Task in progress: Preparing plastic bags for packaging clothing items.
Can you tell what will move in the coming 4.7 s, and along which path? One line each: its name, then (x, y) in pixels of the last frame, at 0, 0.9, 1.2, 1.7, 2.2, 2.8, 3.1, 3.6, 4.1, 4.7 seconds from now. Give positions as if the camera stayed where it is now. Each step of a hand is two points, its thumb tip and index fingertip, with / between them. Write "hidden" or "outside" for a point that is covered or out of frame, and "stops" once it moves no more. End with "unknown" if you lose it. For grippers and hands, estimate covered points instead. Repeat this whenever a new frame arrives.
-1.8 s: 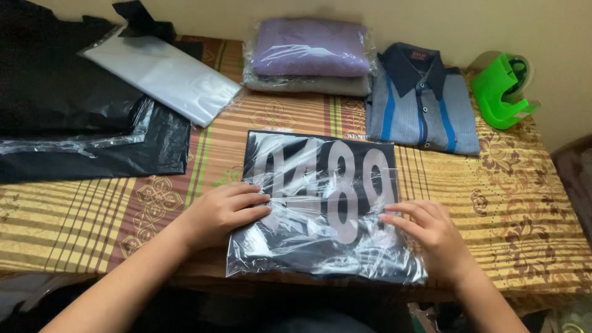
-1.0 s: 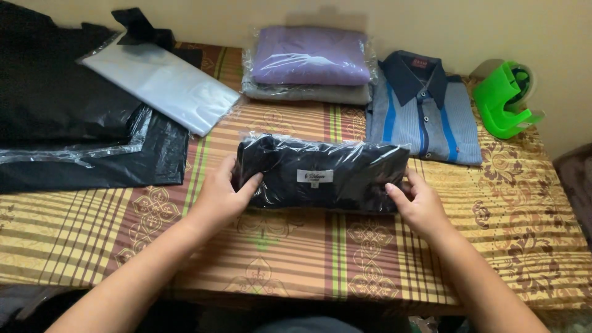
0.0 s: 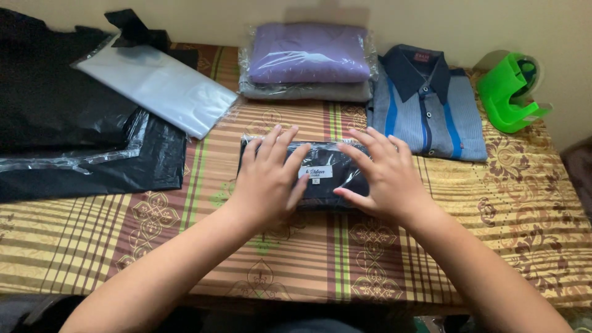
left hand: (305, 174)/(308, 144) (317, 173)/(301, 137) (316, 172)/(300, 137) (316, 172)/(300, 138) (314, 172)/(302, 139) (315, 171)/(302, 139) (315, 172)/(302, 138) (315, 172)/(303, 133) stops
right hand: (336, 190)/(338, 143) (332, 183)/(339, 137) stops

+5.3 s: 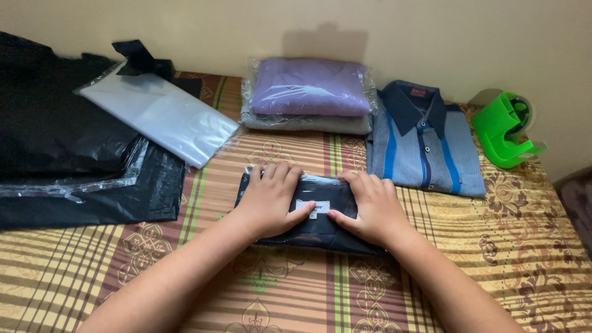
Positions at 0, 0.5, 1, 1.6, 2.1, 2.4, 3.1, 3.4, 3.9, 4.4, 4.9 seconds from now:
black shirt in clear plastic wrap: (314, 212) (315, 212) (319, 213) (316, 213) (331, 82) (314, 70) (316, 72) (313, 74) stops
pack of clear plastic bags: (160, 115) (160, 115) (160, 115) (160, 115) (160, 115) (160, 115) (160, 115) (160, 115) (160, 115) (139, 108) (134, 112)
left hand: (313, 204)/(300, 171) (312, 202)/(302, 165) (291, 201)/(298, 164) (272, 195)/(269, 177) (247, 65)/(260, 55) (263, 66)/(267, 69) (314, 95)/(303, 60) (313, 96)/(302, 62) (271, 90)/(268, 60) (206, 159)/(195, 138) (192, 147)/(189, 144)
right hand: (328, 215)/(339, 175) (331, 213)/(339, 175) (347, 211)/(347, 179) (366, 209)/(371, 195) (406, 96)/(404, 87) (366, 92)/(368, 88) (321, 100)/(327, 69) (318, 100)/(323, 72) (297, 110)/(289, 93) (210, 170)/(212, 163) (205, 151)/(203, 146)

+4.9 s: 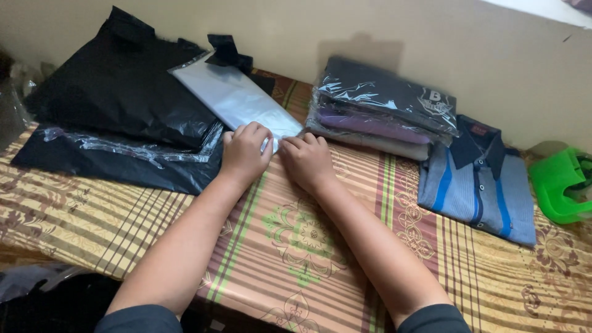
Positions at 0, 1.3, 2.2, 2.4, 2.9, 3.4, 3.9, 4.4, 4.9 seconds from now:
left hand: (271, 142)/(269, 139) (273, 150)/(269, 142) (272, 152)/(268, 140) (273, 150)/(268, 140) (274, 146)/(268, 139) (273, 146)/(268, 139) (279, 157)/(272, 139) (303, 169)/(299, 163) (291, 145)/(291, 151)
right hand: (283, 148)/(281, 143) (285, 149)/(287, 147) (294, 167)/(295, 163) (297, 159)/(300, 158) (285, 180)/(291, 171) (299, 174)/(303, 171) (310, 153)/(311, 151) (311, 167)/(320, 150) (314, 155)/(315, 145)

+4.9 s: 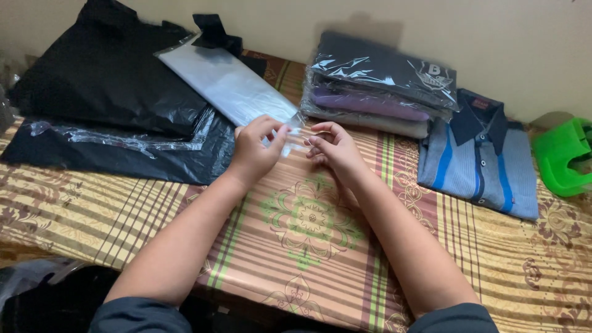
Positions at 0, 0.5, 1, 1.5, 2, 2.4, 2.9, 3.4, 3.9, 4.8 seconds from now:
pack of clear plastic bags: (228, 86) (228, 88) (230, 86) (231, 89) (232, 90) (233, 90) (233, 90) (233, 90) (237, 91) (233, 98)
left hand: (287, 127)/(288, 133) (248, 107)/(256, 111) (281, 134)/(273, 127) (269, 134)/(269, 125) (282, 147)/(274, 129) (278, 143)/(273, 125) (293, 142)/(278, 105) (288, 138)/(282, 137) (288, 137)/(284, 139) (312, 166)/(308, 141)
right hand: (313, 137)/(313, 127) (319, 147)/(309, 143) (315, 147)/(304, 144) (310, 162)/(307, 159) (320, 152)/(310, 145) (311, 155)/(305, 149) (316, 133)/(316, 117) (317, 131)/(321, 105) (300, 148)/(287, 116) (302, 134)/(291, 130)

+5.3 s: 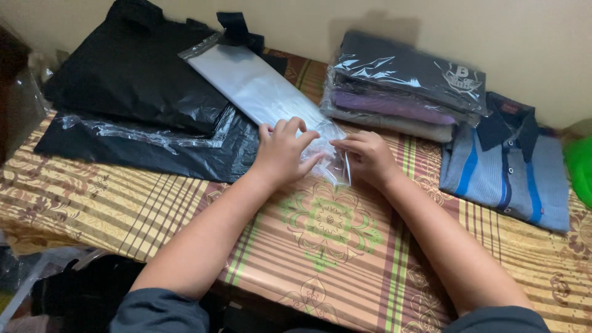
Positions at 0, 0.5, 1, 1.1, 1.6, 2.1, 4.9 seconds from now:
pack of clear plastic bags: (258, 93) (265, 94) (263, 94) (263, 94) (265, 94) (263, 95) (276, 91)
single clear plastic bag: (331, 159) (329, 143) (328, 148) (328, 148) (350, 164) (344, 142) (472, 255)
left hand: (319, 155)/(315, 137) (298, 137)/(294, 133) (306, 145)/(295, 134) (306, 145)/(295, 132) (315, 143)/(301, 130) (318, 153)/(319, 116) (397, 223)/(421, 187)
right hand: (344, 150)/(333, 145) (353, 153)/(347, 149) (354, 159)/(349, 155) (354, 161)/(349, 158) (371, 166)/(364, 149) (384, 133)/(369, 116) outside

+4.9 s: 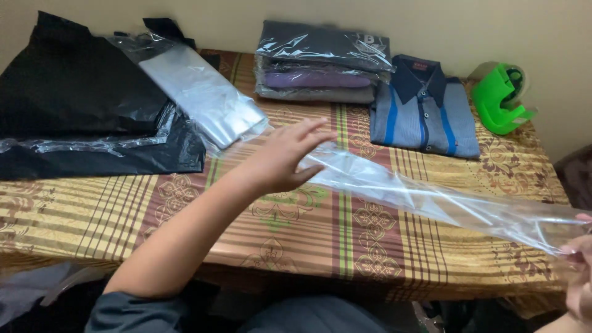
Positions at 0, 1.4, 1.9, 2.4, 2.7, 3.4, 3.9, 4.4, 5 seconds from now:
single clear plastic bag: (402, 192) (479, 245) (444, 205) (344, 190) (326, 187) (318, 174) (316, 175) stops
left hand: (323, 168)/(335, 133) (342, 213)/(337, 172) (299, 161)/(311, 82) (283, 94)/(284, 79) (287, 100)/(289, 84) (283, 93)/(290, 82) (321, 109)/(330, 81) (325, 108)/(317, 108) (328, 107)/(322, 107)

